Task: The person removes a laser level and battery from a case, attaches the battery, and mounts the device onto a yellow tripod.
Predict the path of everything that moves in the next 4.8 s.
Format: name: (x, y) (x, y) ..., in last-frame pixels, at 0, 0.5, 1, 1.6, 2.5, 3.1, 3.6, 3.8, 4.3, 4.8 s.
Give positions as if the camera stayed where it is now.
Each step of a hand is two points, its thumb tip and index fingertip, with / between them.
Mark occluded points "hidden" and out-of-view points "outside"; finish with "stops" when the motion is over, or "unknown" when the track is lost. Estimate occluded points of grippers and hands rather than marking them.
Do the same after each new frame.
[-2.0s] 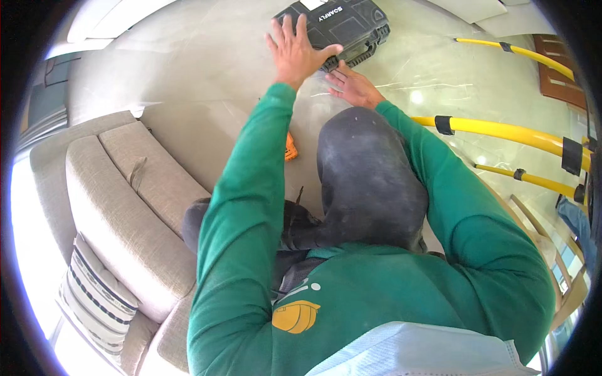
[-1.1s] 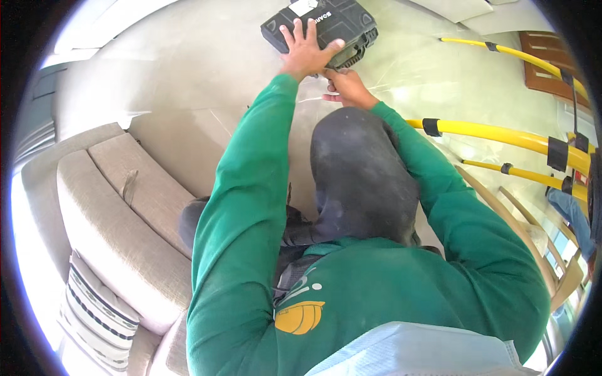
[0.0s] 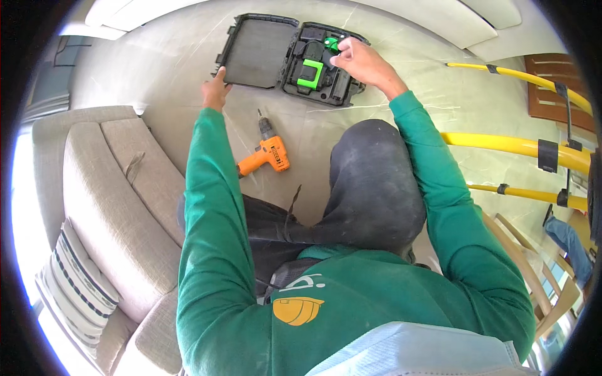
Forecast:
green and black laser level: (309, 74) (312, 73) (300, 62) (253, 23) (304, 3) (306, 3) (314, 55) (332, 114) (399, 236) hidden
left hand: (222, 67)/(218, 76) (263, 70)/(252, 52) (281, 51)/(288, 52) (237, 14)/(279, 9) (269, 5)/(308, 9) (289, 4)/(300, 13) (291, 153)/(284, 129) (292, 186)/(286, 159) (259, 240)/(261, 205) unknown
right hand: (330, 60)/(341, 51) (308, 87)/(314, 60) (306, 76)/(305, 43) outside outside outside (336, 36)/(315, 41) (364, 91)/(335, 92) (460, 197)/(389, 190) unknown

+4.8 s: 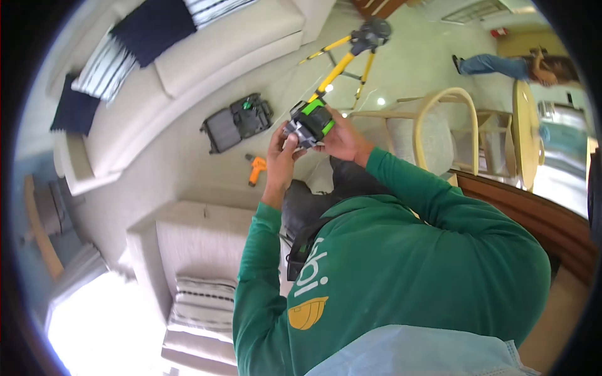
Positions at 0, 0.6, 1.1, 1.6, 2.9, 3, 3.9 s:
green and black laser level: (309, 122) (415, 79) (409, 27) (406, 13) (410, 11) (413, 10) (395, 17)
left hand: (294, 134)/(290, 123) (397, 82)/(395, 60) (390, 47)/(358, 20) (395, 44)/(366, 20) (400, 35)/(376, 11) (401, 34)/(377, 9) (411, 43)/outside
right hand: (330, 108)/(313, 112) (433, 62)/(413, 65) (428, 12)/(410, 17) (411, 9)/outside (413, 11)/outside (417, 9)/outside (401, 18)/outside

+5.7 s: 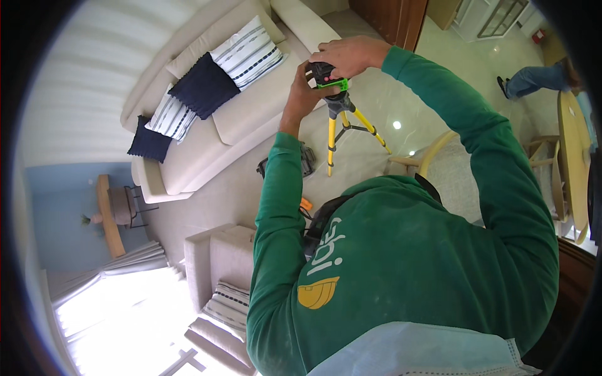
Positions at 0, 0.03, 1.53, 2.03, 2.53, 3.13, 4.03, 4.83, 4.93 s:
green and black laser level: (327, 76) (328, 76) (327, 77) (327, 80) (333, 78) (337, 80) (343, 82) stops
left hand: (341, 90)/(314, 61) (341, 90)/(315, 61) (346, 95)/(308, 53) (338, 100)/(313, 67) (343, 100)/(310, 67) (356, 101)/(326, 77) (354, 105)/(335, 81) (359, 100)/(346, 78) (360, 97)/(347, 77)
right hand: (331, 78)/(318, 57) (331, 78)/(317, 58) (335, 88)/(323, 65) (328, 84)/(322, 55) (313, 74)/(333, 63) (326, 70)/(336, 56) (324, 73)/(358, 69) (361, 84)/(336, 58) (357, 84)/(337, 56)

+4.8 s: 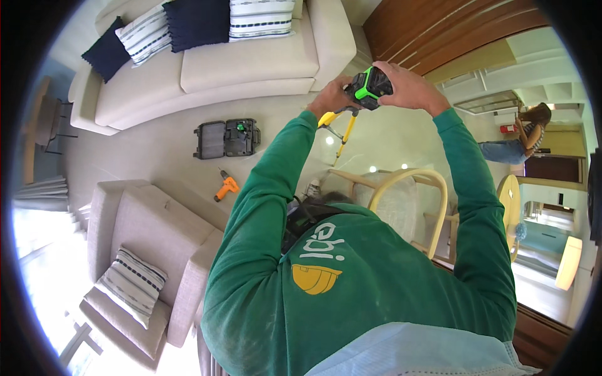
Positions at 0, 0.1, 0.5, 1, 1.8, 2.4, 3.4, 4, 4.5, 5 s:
green and black laser level: (373, 87) (371, 85) (372, 84) (367, 83) (380, 86) (375, 90) (360, 82) (366, 85) (368, 89) (358, 89)
left hand: (361, 108)/(357, 83) (363, 107)/(358, 83) (370, 108)/(363, 91) (370, 108)/(359, 90) (367, 107)/(358, 85) (367, 108)/(359, 86) (362, 107)/(353, 89) (358, 107)/(349, 87) (355, 105)/(349, 92) (346, 102)/(346, 84)
right hand: (385, 99)/(376, 65) (382, 97)/(378, 64) (366, 72)/(391, 75) (372, 84)/(366, 63) (377, 75)/(400, 79) (372, 81)/(390, 61) (360, 82)/(362, 63) (363, 81)/(365, 61) (369, 70)/(374, 63) (352, 74)/(360, 67)

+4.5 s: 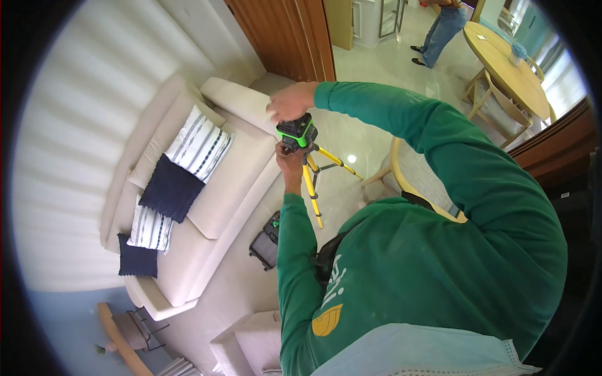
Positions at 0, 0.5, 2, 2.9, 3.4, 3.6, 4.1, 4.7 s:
green and black laser level: (296, 130) (294, 136) (284, 130) stops
left hand: (307, 145)/(293, 142) (301, 149)/(286, 139) (305, 145)/(293, 137) (312, 141)/(300, 149) (313, 141)/(300, 147) (315, 141)/(297, 144) (334, 236)/(321, 232) (367, 284)/(365, 284)
right hand: (279, 122)/(279, 110) (275, 137)/(275, 124) (282, 134)/(283, 128) (278, 135)/(285, 111) (276, 134)/(285, 108) (277, 133)/(282, 106) (293, 119)/(292, 99) (368, 189)/(365, 178)

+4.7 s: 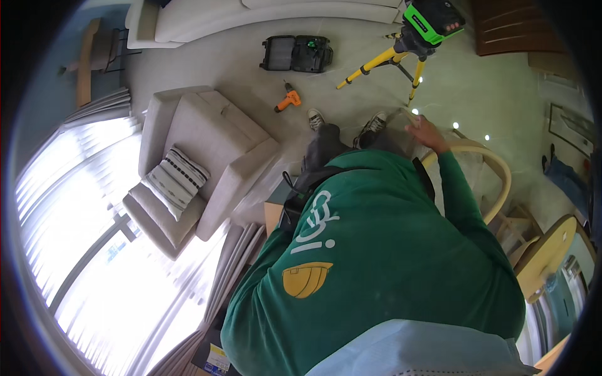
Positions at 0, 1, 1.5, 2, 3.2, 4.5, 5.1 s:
left hand: (311, 166)/(311, 163) (267, 88)/(269, 85) (430, 21)/outside (442, 14)/outside (443, 19)/outside (441, 18)/outside (451, 28)/outside
right hand: (406, 127)/(416, 117) (409, 100)/(418, 98) (431, 67)/(438, 62) (418, 58)/(422, 52) (404, 132)/(412, 132) (389, 175)/(384, 177) (389, 169)/(384, 172)

